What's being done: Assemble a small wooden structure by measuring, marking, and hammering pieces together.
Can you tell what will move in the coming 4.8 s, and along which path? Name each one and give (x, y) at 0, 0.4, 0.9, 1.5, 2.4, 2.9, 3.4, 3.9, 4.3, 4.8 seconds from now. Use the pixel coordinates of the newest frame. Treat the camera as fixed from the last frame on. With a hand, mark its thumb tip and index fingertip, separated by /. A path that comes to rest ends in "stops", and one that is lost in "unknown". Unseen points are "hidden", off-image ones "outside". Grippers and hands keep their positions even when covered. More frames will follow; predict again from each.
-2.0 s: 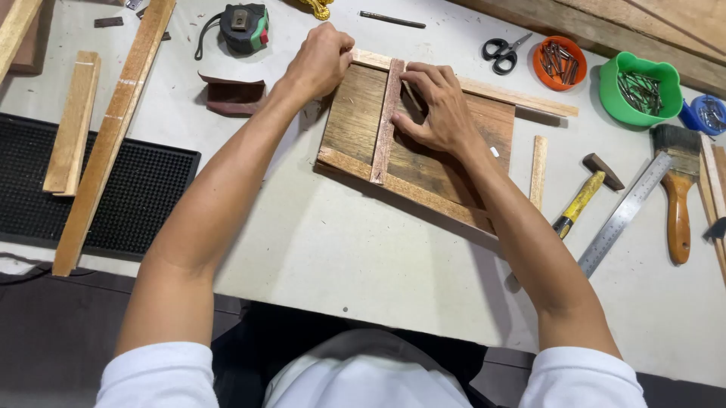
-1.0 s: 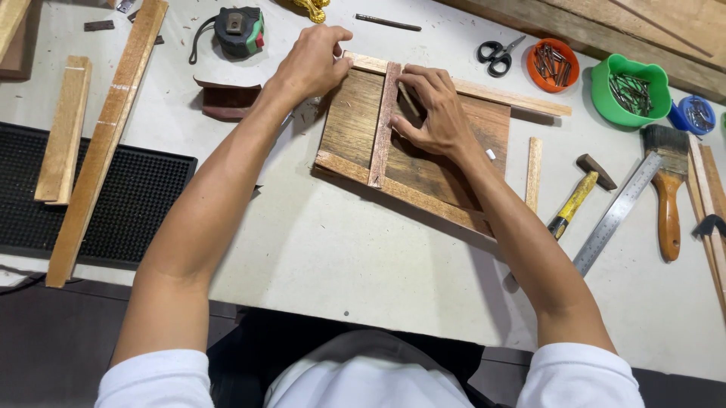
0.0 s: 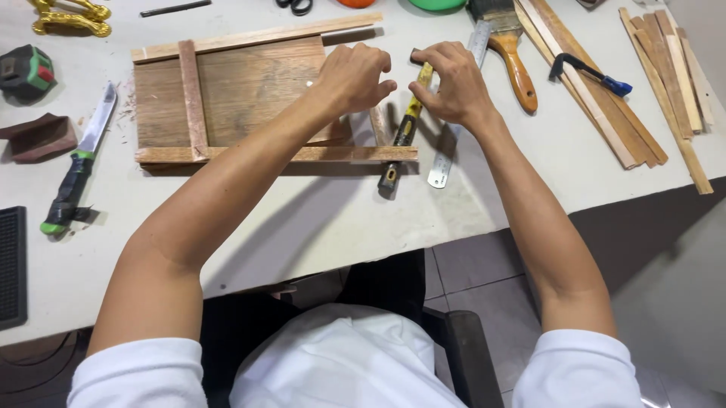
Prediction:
hammer with yellow and black handle: (407, 122) (402, 123) (403, 111) (413, 83) (208, 78) (126, 124) (91, 142) (89, 144) (87, 133) (99, 130)
left hand: (394, 86)/(382, 72) (414, 116)/(399, 104) (414, 99)/(397, 93) (412, 59)/(403, 70) (210, 41)/(206, 56) (130, 84)/(123, 95) (102, 97)/(108, 115) (102, 98)/(107, 120) (106, 91)/(102, 100) (103, 106)/(85, 92)
right hand: (413, 86)/(416, 60) (425, 91)/(426, 68) (422, 92)/(425, 64) (427, 96)/(423, 73) (257, 79)/(238, 54) (181, 154)/(177, 122) (177, 170)/(168, 148) (172, 171)/(164, 149) (179, 104)/(172, 69) (181, 97)/(175, 66)

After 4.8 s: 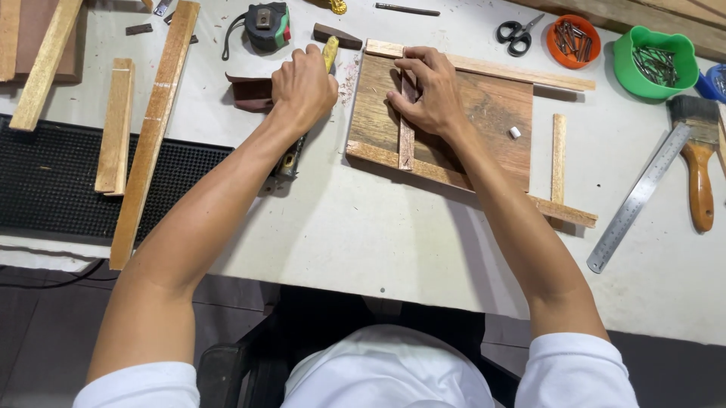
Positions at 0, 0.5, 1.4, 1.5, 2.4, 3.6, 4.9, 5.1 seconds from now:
hammer with yellow and black handle: (312, 102) (316, 116) stops
long pale wooden strip: (479, 66) (488, 70) (489, 76) (488, 76) (493, 86) (489, 79) (485, 77) (468, 81)
left hand: (320, 80)/(311, 63) (387, 56)/(382, 50) (384, 60)/(388, 51) (382, 61)/(388, 51) (379, 54)/(389, 48) (381, 69)/(384, 58) (363, 55)/(376, 39) (344, 55)/(345, 45)
right hand: (391, 97)/(398, 67) (400, 102)/(424, 53) (400, 105)/(425, 52) (400, 106)/(425, 53) (401, 102)/(416, 49) (401, 102)/(413, 55) (398, 98)/(414, 54) (394, 85)/(405, 47)

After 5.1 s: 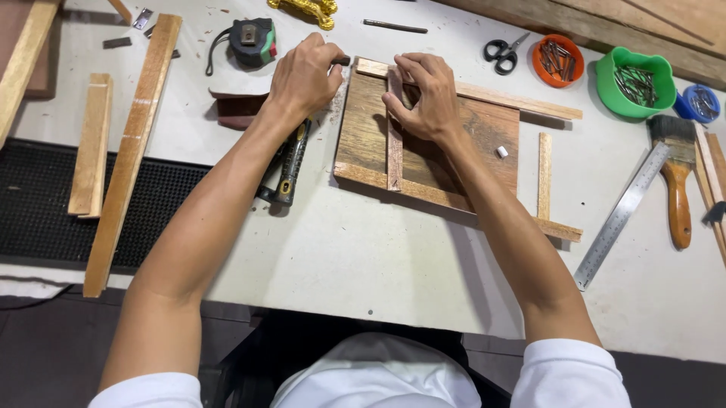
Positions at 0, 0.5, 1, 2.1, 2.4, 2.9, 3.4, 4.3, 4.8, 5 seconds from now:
hammer with yellow and black handle: (301, 128) (294, 123) (279, 93) (436, 131) (437, 130) (419, 123) (258, 116) (206, 141) (210, 134) (210, 134)
reddish crosspiece nailed to a long wooden strip: (395, 129) (380, 139) (380, 139) (380, 139) (380, 139) (380, 139) (380, 139) (380, 139) (363, 139) (365, 139)
left hand: (337, 68)/(338, 58) (309, 108)/(284, 103) (292, 93)/(281, 91) (477, 138)/(478, 135) (475, 132)/(479, 127) (458, 118)/(460, 113) (312, 105)/(307, 86) (280, 103)/(271, 90) (319, 189)/(316, 164) (317, 185)/(317, 169)
right hand: (387, 99)/(398, 61) (317, 102)/(303, 85) (323, 108)/(307, 71) (488, 165)/(520, 112) (485, 168)/(520, 107) (478, 143)/(504, 87) (334, 117)/(334, 50) (300, 123)/(301, 73) (348, 133)/(346, 101) (349, 130)/(352, 102)

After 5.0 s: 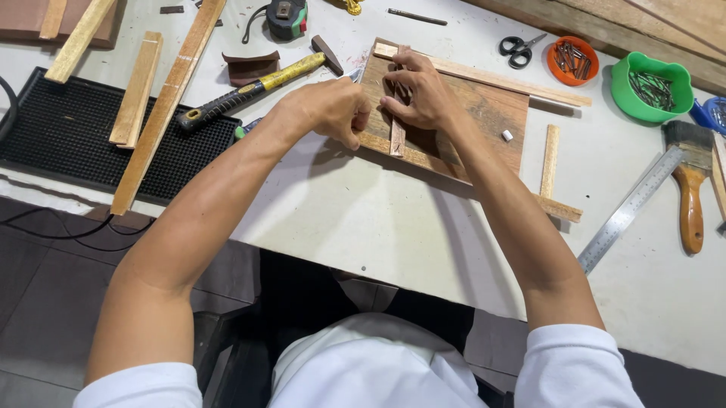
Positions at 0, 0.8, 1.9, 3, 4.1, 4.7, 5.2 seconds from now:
reddish crosspiece nailed to a long wooden strip: (399, 109) (403, 104) (412, 111) stops
left hand: (350, 148)/(352, 134) (375, 86)/(371, 73) (395, 55)/(393, 47) (387, 53)/(391, 42) (380, 45)/(388, 39) (385, 55)/(389, 47) (411, 64)/(412, 54)
right hand: (384, 104)/(389, 79) (406, 79)/(411, 50) (406, 93)/(420, 50) (407, 92)/(425, 53) stops

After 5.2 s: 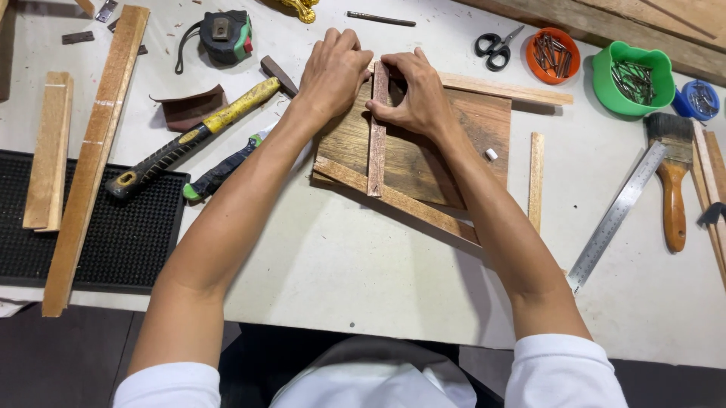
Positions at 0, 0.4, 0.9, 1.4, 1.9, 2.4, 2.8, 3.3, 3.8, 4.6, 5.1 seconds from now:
long pale wooden strip: (456, 82) (461, 83) (461, 86) (454, 90) (454, 90) (454, 90) (454, 90) (454, 90) (445, 80) (438, 81) (441, 87)
reddish crosspiece nailed to a long wooden strip: (378, 129) (379, 132) (381, 131) (380, 128) (379, 129) (377, 127) (375, 124) (371, 118) (367, 120) (363, 121) (354, 114)
left hand: (368, 73)/(368, 61) (367, 77)/(369, 63) (383, 103)/(375, 68) (382, 95)/(376, 59) (379, 111)/(365, 111) (377, 113)/(370, 110) (373, 110)/(365, 111) (369, 106)/(360, 107) (370, 104)/(359, 86) (365, 104)/(353, 87) (363, 107)/(345, 107)
right hand: (370, 106)/(385, 57) (372, 107)/(387, 61) (375, 108)/(388, 61) (390, 123)/(402, 93) (378, 136)/(391, 99) (380, 131)/(388, 96) (378, 131)/(387, 99) (384, 147)/(390, 104) (394, 76)/(390, 65) (392, 79)/(384, 67) (379, 157)/(387, 138)

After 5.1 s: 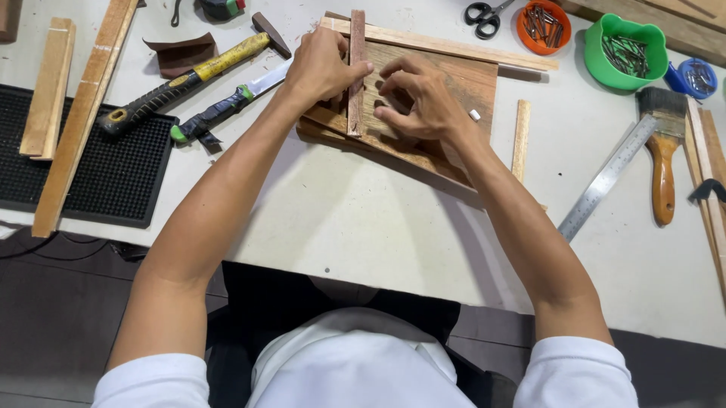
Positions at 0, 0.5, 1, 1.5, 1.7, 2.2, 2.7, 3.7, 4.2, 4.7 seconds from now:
long pale wooden strip: (437, 45) (437, 45) (437, 45) (437, 45) (449, 52) (452, 54) (453, 49) (456, 55) stops
reddish crosspiece nailed to a long wooden strip: (356, 75) (366, 74) (364, 73) (364, 70) (361, 69) (366, 73) (369, 86) (375, 93) (377, 90) (372, 86)
left hand: (365, 68)/(348, 68) (370, 86)/(357, 57) (372, 87)/(360, 76) (367, 73)/(359, 63) (348, 45)/(349, 31) (353, 39)/(360, 30) (346, 29)/(350, 14) (336, 20)/(342, 17) (383, 55)/(378, 36) (378, 49)/(375, 30)
right hand: (378, 115)/(387, 98) (376, 141)/(374, 126) (372, 135)/(372, 121) (372, 130)/(375, 113) (387, 83)/(391, 75) (380, 65)/(362, 45) (383, 76)/(362, 63) (401, 42)/(395, 32) (401, 41)/(394, 28) (397, 38)/(391, 24)

